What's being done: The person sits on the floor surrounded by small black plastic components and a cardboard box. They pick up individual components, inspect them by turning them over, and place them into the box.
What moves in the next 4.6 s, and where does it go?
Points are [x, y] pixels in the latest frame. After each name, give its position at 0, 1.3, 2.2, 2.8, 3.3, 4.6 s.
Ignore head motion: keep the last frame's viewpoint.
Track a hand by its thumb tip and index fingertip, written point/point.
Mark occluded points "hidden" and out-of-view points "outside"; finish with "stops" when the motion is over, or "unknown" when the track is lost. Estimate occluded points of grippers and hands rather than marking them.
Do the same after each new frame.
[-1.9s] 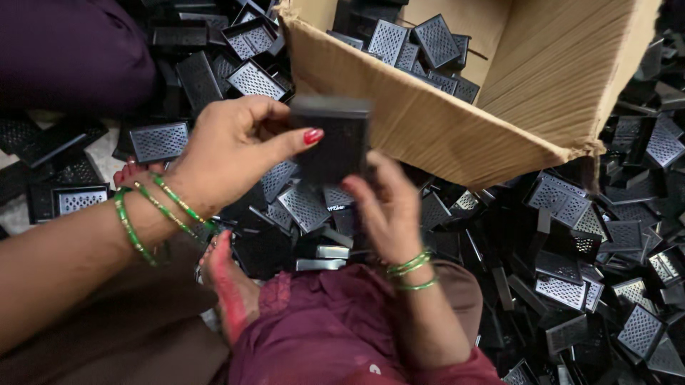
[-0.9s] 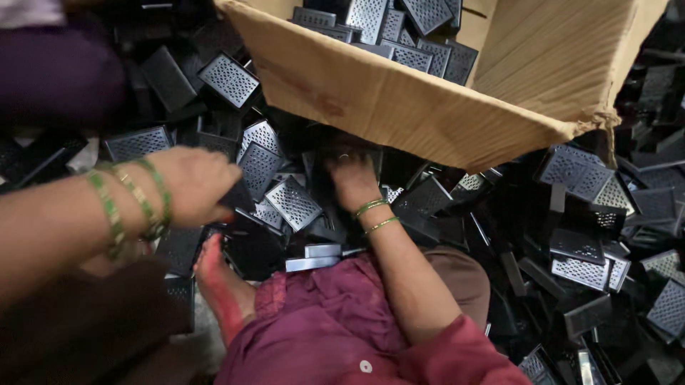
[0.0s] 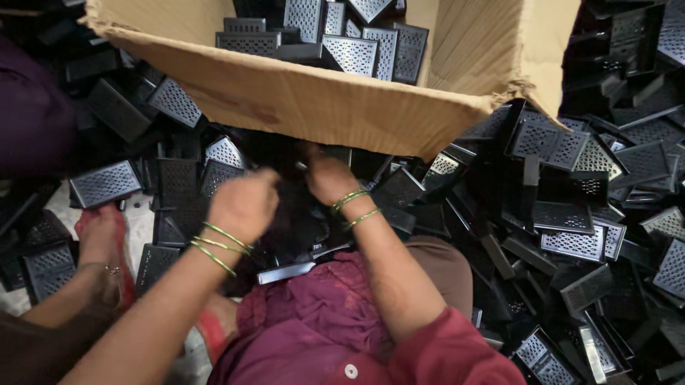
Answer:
black perforated plastic case: hidden [269, 168] [275, 173] [267, 188] [274, 189] [276, 186]
left hand: [269, 193]/[270, 185] [251, 171]/[262, 154] [289, 178]/[259, 157] [219, 161]/[251, 143] [234, 164]/[254, 144] [227, 158]/[259, 150]
right hand: [312, 169]/[309, 147] [267, 171]/[271, 154] [301, 163]/[265, 153] [272, 164]/[269, 149] [265, 179]/[267, 145] [283, 160]/[286, 157]

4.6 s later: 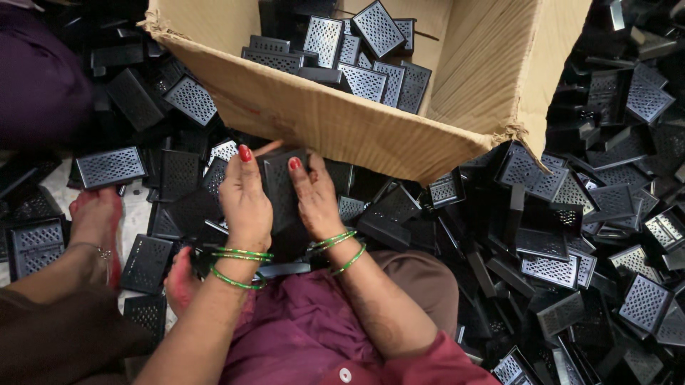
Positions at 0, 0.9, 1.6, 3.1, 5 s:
black perforated plastic case: [283, 187] [297, 186] [323, 187] [300, 169] hidden
left hand: [244, 152]/[271, 150] [282, 170]/[274, 162] [288, 169]/[325, 155] [296, 195]/[278, 140] unknown
right hand: [292, 164]/[293, 161] [334, 166]/[314, 165] [357, 147]/[349, 152] [326, 187]/[308, 135] [298, 216]/[294, 198]

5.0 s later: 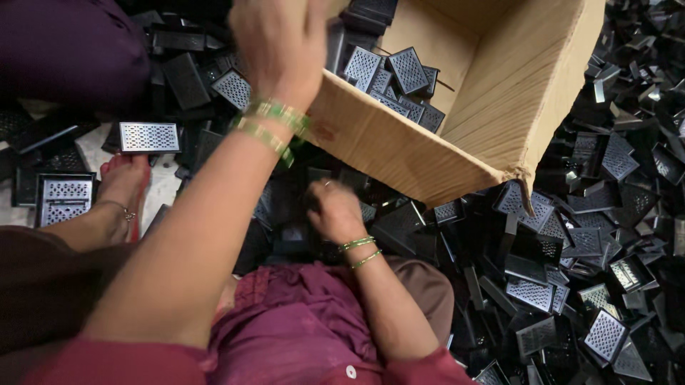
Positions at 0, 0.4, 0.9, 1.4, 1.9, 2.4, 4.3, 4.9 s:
black perforated plastic case: hidden hidden hidden [319, 194] [325, 201] [331, 200] [370, 57] [331, 73]
right hand: [312, 215]/[313, 198] [305, 236]/[320, 200] [326, 230]/[340, 191] [329, 193]/[324, 175] [325, 197]/[340, 171] [337, 184]/[339, 167] [286, 246]/[273, 223] [267, 247]/[273, 207]

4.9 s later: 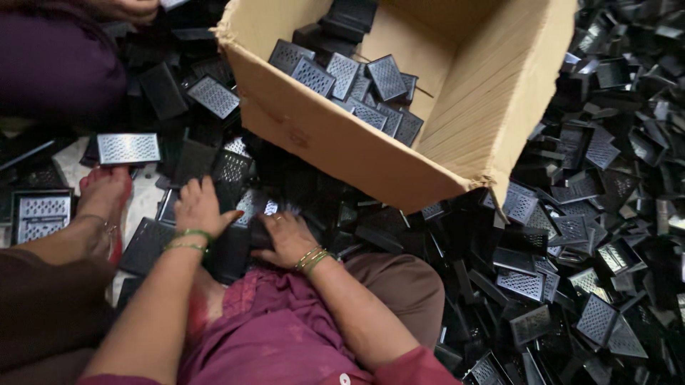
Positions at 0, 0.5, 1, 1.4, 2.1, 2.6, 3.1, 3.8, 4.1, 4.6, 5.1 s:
black perforated plastic case: hidden [290, 201] [298, 207] [308, 195] [309, 210] [284, 201] [272, 177] [364, 89] [311, 73] stops
left hand: [238, 210]/[206, 173] [278, 172]/[269, 187] [292, 176]/[277, 182] [315, 185]/[296, 172] [317, 204]/[306, 185] [289, 175]/[274, 179] [248, 136]/[237, 152] [365, 15]/[341, 29] [233, 141]/[211, 141] [257, 195]/[230, 174] [239, 254]/[223, 223]
right hand: [258, 256]/[262, 215] [318, 181]/[291, 191] [319, 184]/[290, 189] [329, 184]/[313, 181] [335, 179]/[313, 174] [309, 189]/[289, 187] [277, 216]/[281, 201] [278, 220]/[294, 182] [285, 203]/[296, 176] [303, 213]/[310, 190] [298, 206]/[309, 181]

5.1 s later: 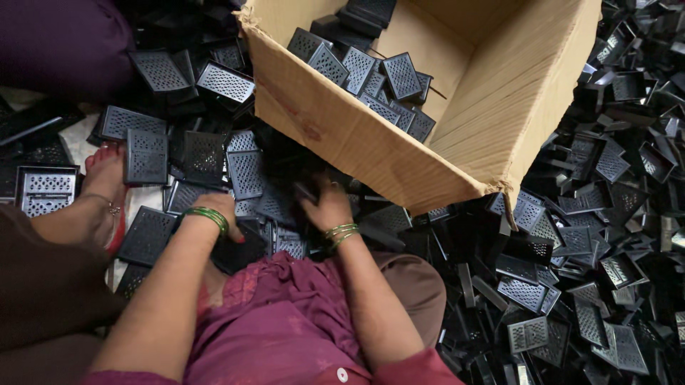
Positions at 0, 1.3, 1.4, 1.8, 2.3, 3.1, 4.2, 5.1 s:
black perforated plastic case: hidden [308, 203] [311, 201] [318, 199] [321, 199] [319, 195] [309, 198] [314, 170]
black plastic case half: hidden [291, 187] [294, 191] [294, 188] [292, 203] [288, 227] [288, 227] hidden
left hand: [239, 244]/[225, 211] [306, 160]/[284, 157] [309, 162]/[295, 158] [304, 168]/[303, 155] [263, 159]/[249, 148] [210, 200]/[211, 184] [259, 139]/[268, 144] [315, 170]/[306, 150]
right hand: [302, 200]/[315, 175] [309, 186]/[292, 184] [311, 186]/[306, 174] [335, 171]/[323, 160] [338, 166]/[317, 168] [336, 168]/[318, 169] [324, 171]/[300, 181] [331, 175]/[325, 165]

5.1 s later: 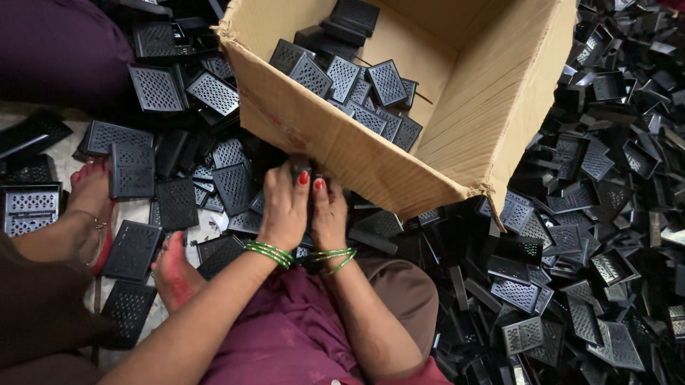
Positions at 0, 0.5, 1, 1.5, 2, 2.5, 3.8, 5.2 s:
black perforated plastic case: [304, 180] [308, 179] [315, 180] [317, 179] [321, 178] [322, 177] [325, 178] hidden
left hand: [304, 180]/[295, 160] [307, 186]/[296, 159] [322, 192]/[299, 165] [322, 185]/[301, 160] [323, 189]/[309, 164] [322, 187]/[308, 160] [325, 191]/[315, 165] unknown
right hand: [320, 184]/[314, 174] [325, 182]/[307, 173] [335, 190]/[332, 166] [337, 186]/[324, 162] [334, 185]/[331, 164] [336, 185]/[334, 162] [341, 187]/[332, 160] [267, 217]/[277, 195]

